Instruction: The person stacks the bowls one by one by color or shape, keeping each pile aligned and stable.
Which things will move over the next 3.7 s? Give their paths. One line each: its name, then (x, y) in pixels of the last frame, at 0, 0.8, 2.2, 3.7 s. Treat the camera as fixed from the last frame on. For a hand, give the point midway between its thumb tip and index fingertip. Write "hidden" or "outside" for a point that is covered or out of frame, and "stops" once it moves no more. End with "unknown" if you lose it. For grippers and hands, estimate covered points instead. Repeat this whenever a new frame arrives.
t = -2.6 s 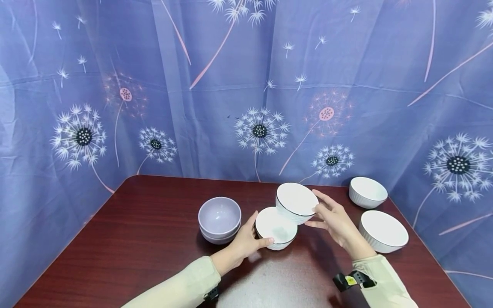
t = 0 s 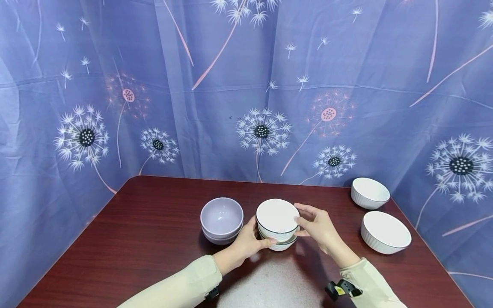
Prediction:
right hand: (297, 212) (298, 215) (300, 216) (380, 209)

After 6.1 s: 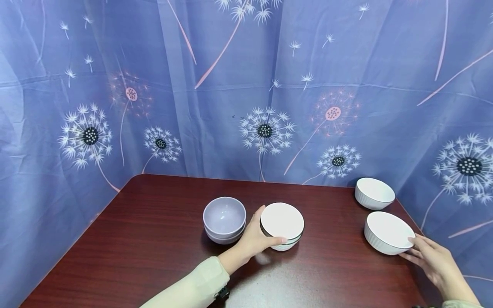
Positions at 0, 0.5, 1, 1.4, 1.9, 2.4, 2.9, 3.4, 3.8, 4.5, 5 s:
white ribbed bowl with dark rim: (389, 234) (383, 228) (376, 223) (367, 217) (355, 211) (343, 206) (332, 203) (323, 201) (314, 200) (296, 202) (286, 206)

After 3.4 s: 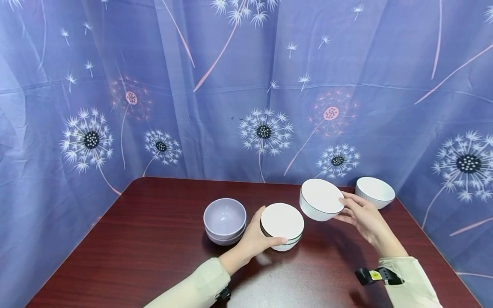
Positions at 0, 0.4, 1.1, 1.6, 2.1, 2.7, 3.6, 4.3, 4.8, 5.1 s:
white ribbed bowl with dark rim: (322, 200) (313, 200) (296, 202) (286, 206) (281, 212) (281, 216) stops
right hand: (339, 195) (331, 194) (312, 194) (305, 197) (299, 200) (299, 203) (300, 207) (301, 209) (314, 204) (331, 200)

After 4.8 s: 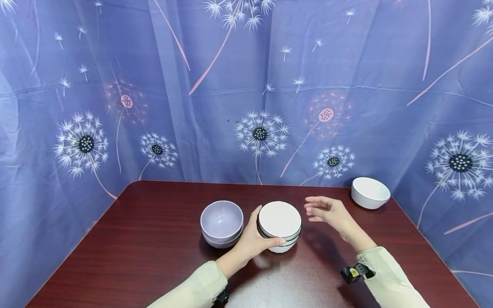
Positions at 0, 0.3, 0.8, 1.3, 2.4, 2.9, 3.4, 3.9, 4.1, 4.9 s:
right hand: (310, 205) (327, 200) (353, 192) (369, 186) (392, 192) (388, 195) (387, 197) (389, 199) (387, 199) (386, 197)

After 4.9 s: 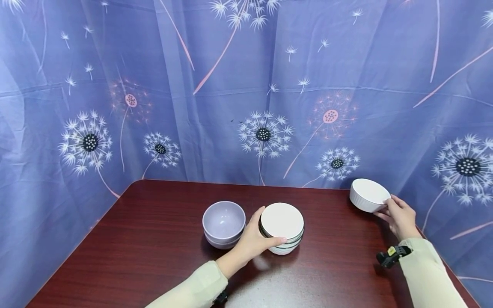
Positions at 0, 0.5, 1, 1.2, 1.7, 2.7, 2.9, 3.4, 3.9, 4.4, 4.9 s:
white ribbed bowl with dark rim: (370, 195) (362, 189) (356, 188) (353, 187) (344, 187) (323, 185) (320, 185) (312, 186) (302, 190) (294, 195) (289, 202)
right hand: (390, 200) (382, 191) (373, 187) (371, 186) (363, 184) (344, 180) (340, 180) (331, 181) (320, 184) (312, 187) (307, 192)

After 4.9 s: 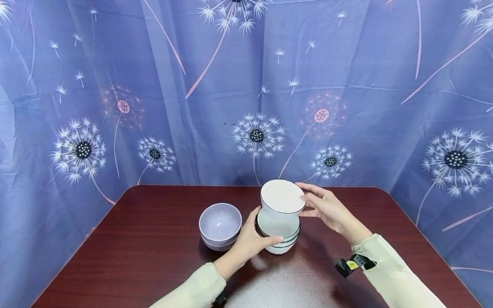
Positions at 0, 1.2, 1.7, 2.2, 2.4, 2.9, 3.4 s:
white ribbed bowl with dark rim: (283, 201) (276, 213) (276, 214) (276, 216) (277, 217) (278, 217) hidden
right hand: (300, 190) (294, 200) (294, 200) (295, 202) (296, 203) (296, 206) unknown

